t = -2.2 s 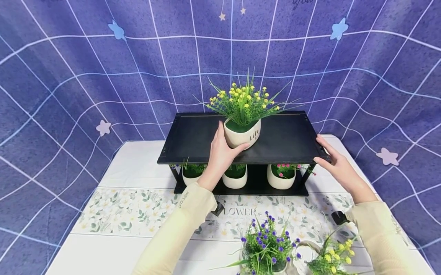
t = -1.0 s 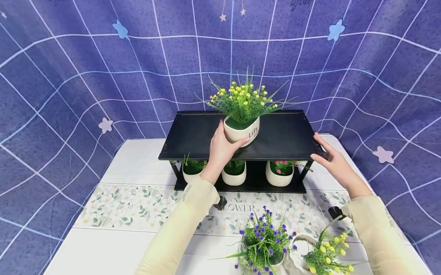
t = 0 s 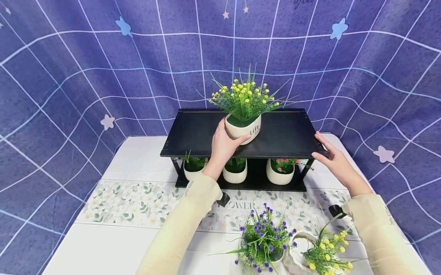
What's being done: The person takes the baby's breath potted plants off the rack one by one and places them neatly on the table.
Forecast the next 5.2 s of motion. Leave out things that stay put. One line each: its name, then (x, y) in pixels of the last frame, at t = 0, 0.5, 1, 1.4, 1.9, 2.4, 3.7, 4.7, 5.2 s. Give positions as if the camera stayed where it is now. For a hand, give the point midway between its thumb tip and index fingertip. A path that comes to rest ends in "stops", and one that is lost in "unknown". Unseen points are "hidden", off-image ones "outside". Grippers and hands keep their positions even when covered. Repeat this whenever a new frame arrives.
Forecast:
yellow baby's breath in white Life pot: (243, 114) (243, 114) (244, 116) (241, 119) (240, 124) (235, 139) (212, 165) (216, 194) (215, 207)
left hand: (233, 125) (234, 124) (233, 127) (231, 129) (226, 132) (220, 147) (199, 175) (203, 202) (200, 212)

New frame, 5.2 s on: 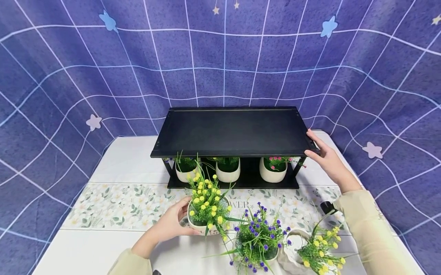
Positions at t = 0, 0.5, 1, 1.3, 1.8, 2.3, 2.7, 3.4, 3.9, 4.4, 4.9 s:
yellow baby's breath in white Life pot: (209, 208) (209, 218) (210, 227) (209, 231) stops
left hand: (193, 213) (193, 222) (195, 230) (191, 232) (192, 235) (191, 236) (191, 235) (184, 223) (178, 203) (174, 190) (175, 180)

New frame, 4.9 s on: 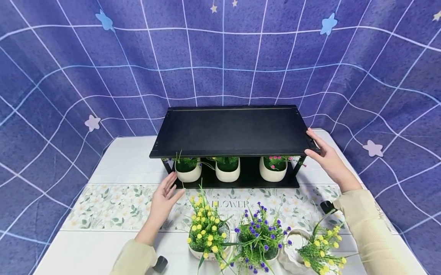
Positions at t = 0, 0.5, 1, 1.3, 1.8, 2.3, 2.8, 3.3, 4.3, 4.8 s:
purple baby's breath in white Life pot: (188, 168) (188, 168) (188, 168) (187, 168) (188, 168) (187, 168) (188, 167) (184, 171) (180, 177) (177, 180)
left hand: (174, 180) (178, 174) (179, 168) (180, 167) (182, 165) (182, 165) (181, 166) (178, 171) (173, 182) (167, 185)

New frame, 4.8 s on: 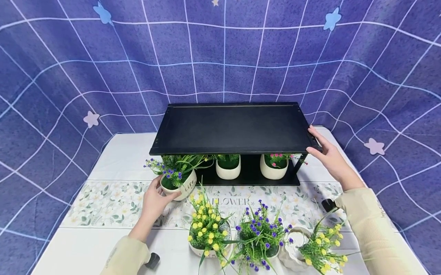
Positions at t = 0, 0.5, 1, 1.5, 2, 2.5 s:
purple baby's breath in white Life pot: (177, 177) (175, 179) (171, 183) (164, 187) (160, 191) (157, 195)
left hand: (167, 182) (163, 186) (158, 191) (150, 195) (145, 200) (138, 205)

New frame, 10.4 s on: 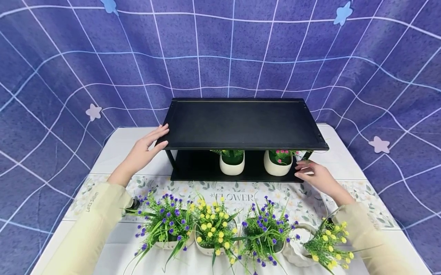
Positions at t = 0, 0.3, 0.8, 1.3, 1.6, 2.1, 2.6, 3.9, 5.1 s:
right hand: (291, 168) (285, 166) (281, 166) (282, 166) (281, 163) (277, 163) (277, 163) unknown

